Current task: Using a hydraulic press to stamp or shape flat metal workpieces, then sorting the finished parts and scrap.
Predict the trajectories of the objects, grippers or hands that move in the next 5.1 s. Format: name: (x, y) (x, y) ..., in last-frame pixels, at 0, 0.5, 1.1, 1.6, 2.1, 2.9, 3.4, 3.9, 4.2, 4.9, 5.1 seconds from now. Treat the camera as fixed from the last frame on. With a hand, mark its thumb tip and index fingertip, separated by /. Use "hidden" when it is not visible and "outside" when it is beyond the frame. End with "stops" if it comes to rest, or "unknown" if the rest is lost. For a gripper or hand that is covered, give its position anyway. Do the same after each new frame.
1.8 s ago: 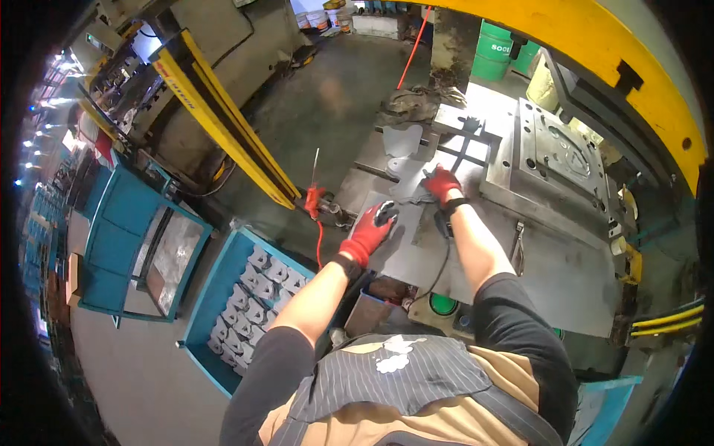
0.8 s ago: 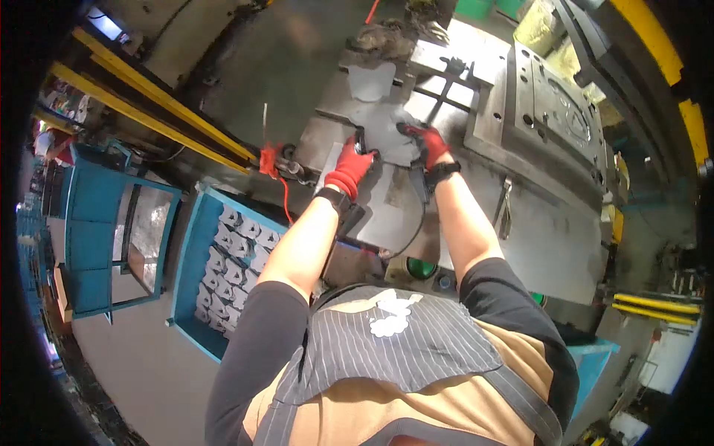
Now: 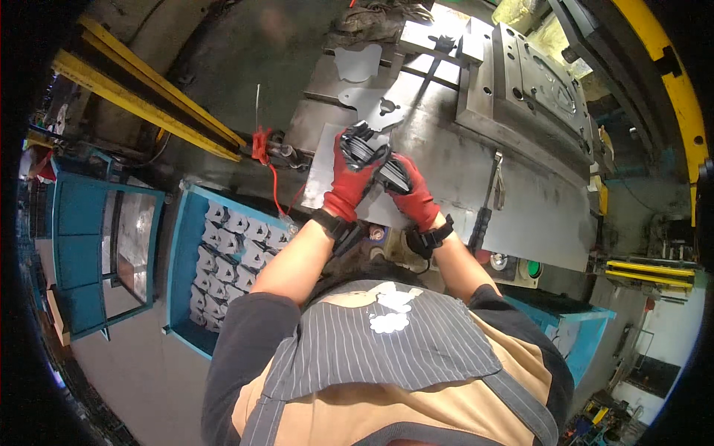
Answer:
stack of stamped metal plates: (377, 162) (381, 164) (381, 165) (384, 164) (382, 162) (386, 161) (392, 165) (419, 144) (338, 185) (241, 280) (251, 273)
stamped metal plate with holes: (375, 108) (375, 108) (366, 102) (386, 108) (387, 165) hidden hidden hidden hidden hidden hidden
left hand: (380, 152)/(358, 126) (375, 150)/(361, 129) (377, 151)/(362, 130) (374, 146)/(350, 119) (369, 138)/(348, 123) (369, 140)/(351, 129) (381, 151)/(365, 135) (418, 168)/(360, 115) (276, 243)/(243, 216) (234, 290)/(240, 289) (242, 281)/(250, 279)
right hand: (387, 188)/(390, 156) (449, 167)/(450, 131) (394, 100)/(399, 99) (421, 129)/(419, 115) (410, 196)/(406, 160) (386, 186)/(396, 160) (392, 188)/(406, 153) (420, 184)/(424, 163) (362, 209)/(346, 203) (283, 275)/(279, 261) (305, 274)/(304, 265)

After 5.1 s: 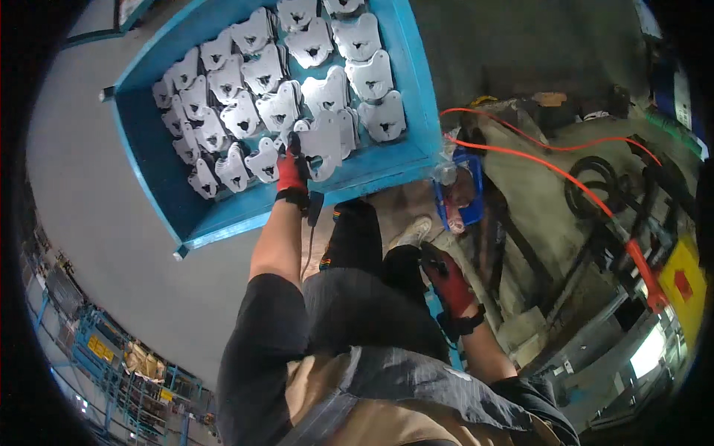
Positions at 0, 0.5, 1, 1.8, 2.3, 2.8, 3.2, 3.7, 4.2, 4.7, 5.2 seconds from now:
stack of stamped metal plates: (321, 143) (334, 141) (335, 137) (333, 142) hidden hidden hidden hidden hidden hidden hidden
black-handled metal tongs: (561, 357) (561, 357) (561, 357) (561, 357) (561, 357) (561, 357) (561, 357) (565, 358) (567, 325) (587, 332) (634, 239)
left hand: (291, 135)/(300, 137) (316, 136)/(313, 134) (321, 139)/(308, 140) (336, 239)/(334, 231) (480, 381)/(505, 363) (490, 416)/(500, 415) (469, 411)/(473, 410) (531, 381)/(553, 381) (546, 349)/(560, 340) (578, 356)/(572, 358) (624, 286)/(619, 277)
right hand: (425, 267)/(429, 248) (425, 264)/(428, 248) (421, 268)/(426, 250) (445, 322)/(444, 319) (468, 384)/(465, 375) (453, 403)/(451, 394) (417, 417)/(414, 411) (389, 411)/(389, 406) (419, 405)/(422, 399) (445, 402)/(447, 395) (456, 391)/(462, 385)

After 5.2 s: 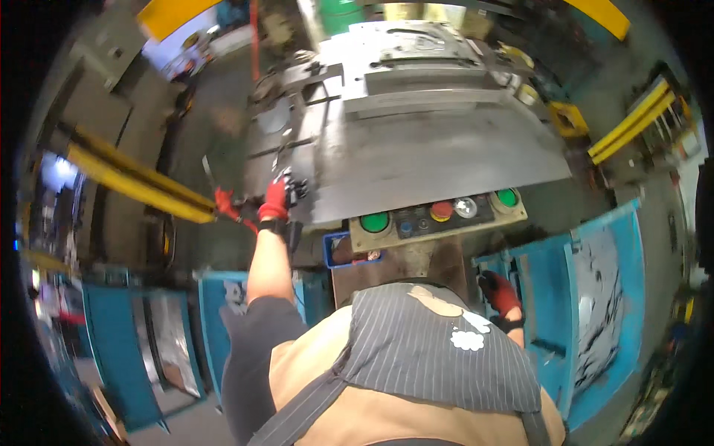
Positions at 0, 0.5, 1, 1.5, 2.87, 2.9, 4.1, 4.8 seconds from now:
black-handled metal tongs: (280, 159) (319, 132) hidden hidden hidden hidden hidden (421, 189)
bunch of flat metal blanks: hidden hidden hidden hidden (564, 391) (564, 391) (606, 356) (548, 190)
left hand: (285, 172)/(291, 171) (323, 146)/(307, 128) (477, 265)/(479, 254) (483, 275)/(480, 267) (575, 303)/(579, 300) (575, 302)/(579, 299) (573, 304)/(579, 297) (521, 177)/(524, 178)
right hand: (480, 283)/(484, 272) (496, 304)/(502, 300) (546, 345)/(552, 342) (590, 359)/(597, 354) (571, 388)/(578, 396) (572, 389)/(578, 397) (602, 375)/(604, 370) (599, 301)/(605, 283)

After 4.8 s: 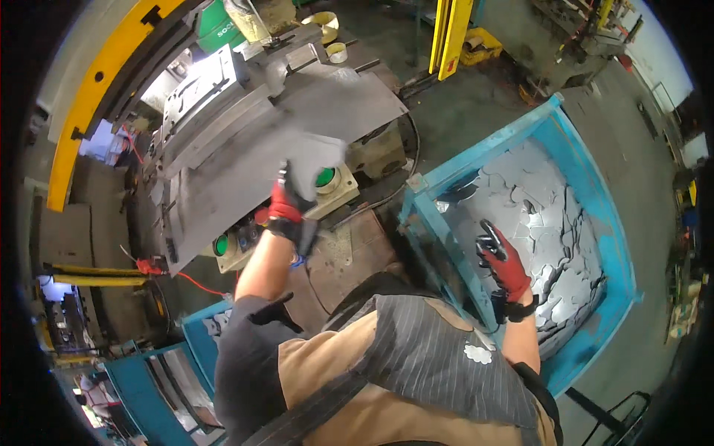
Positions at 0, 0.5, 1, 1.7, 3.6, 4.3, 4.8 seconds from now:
bunch of flat metal blanks: (309, 159) (276, 132) (254, 144) stops
bunch of flat metal blanks: hidden hidden (536, 327) (518, 329) (531, 317) (514, 326) (505, 325)
left hand: (287, 160)/(305, 155) (279, 141)/(266, 125) (414, 150)/(419, 132) (468, 255)/(477, 242) (475, 260)/(480, 245) stops
right hand: (482, 253)/(489, 224) (495, 283)/(513, 262) (537, 333)/(547, 322) (523, 352)/(533, 328) (545, 321)/(547, 314) (514, 333)/(531, 313) (513, 334)/(516, 327)

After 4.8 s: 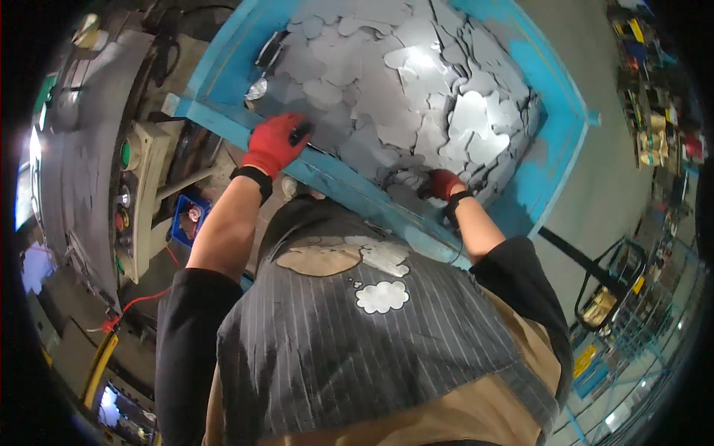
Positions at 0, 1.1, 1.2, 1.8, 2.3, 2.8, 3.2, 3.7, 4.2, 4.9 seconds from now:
bunch of flat metal blanks: (413, 184) (399, 106) (336, 106) (97, 192) (88, 207) stops
bunch of flat metal blanks: hidden hidden hidden hidden hidden hidden hidden (490, 45) (476, 38) (480, 41)
left hand: (307, 134)/(304, 116) (291, 102)/(311, 83) (271, 111)/(287, 82) (81, 208)/(88, 190) (81, 208)/(79, 231) (206, 118)/(202, 85) (266, 103)/(264, 90) (256, 110)/(255, 94) (257, 114)/(260, 96) (259, 107)/(259, 94)
right hand: (423, 195)/(428, 183) (426, 119)/(412, 104) (367, 118)/(356, 104) (98, 165)/(93, 150) (180, 144)/(181, 121) (232, 182)/(241, 145) (423, 144)/(433, 125) (473, 48)/(499, 34) (465, 53)/(475, 27) (475, 60)/(475, 30)

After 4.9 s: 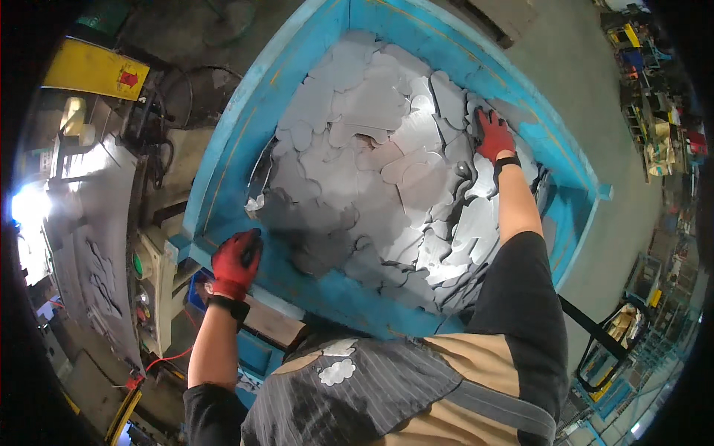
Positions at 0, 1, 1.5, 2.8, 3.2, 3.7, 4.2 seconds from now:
bunch of flat metal blanks: (488, 125) (483, 117) (489, 109) (307, 232) (173, 261) (93, 272) (97, 270)
left hand: (258, 248)/(256, 233) (260, 249)/(258, 234) (259, 249)/(256, 234) (258, 248)/(258, 225) (147, 290)/(156, 274) (86, 281)/(88, 274) (172, 207)/(162, 173)
right hand: (482, 148)/(482, 111) (479, 143)/(476, 111) (495, 121)/(497, 94) (335, 257)/(323, 239) (192, 277)/(181, 245) (193, 292)/(188, 266) (258, 317)/(260, 288)

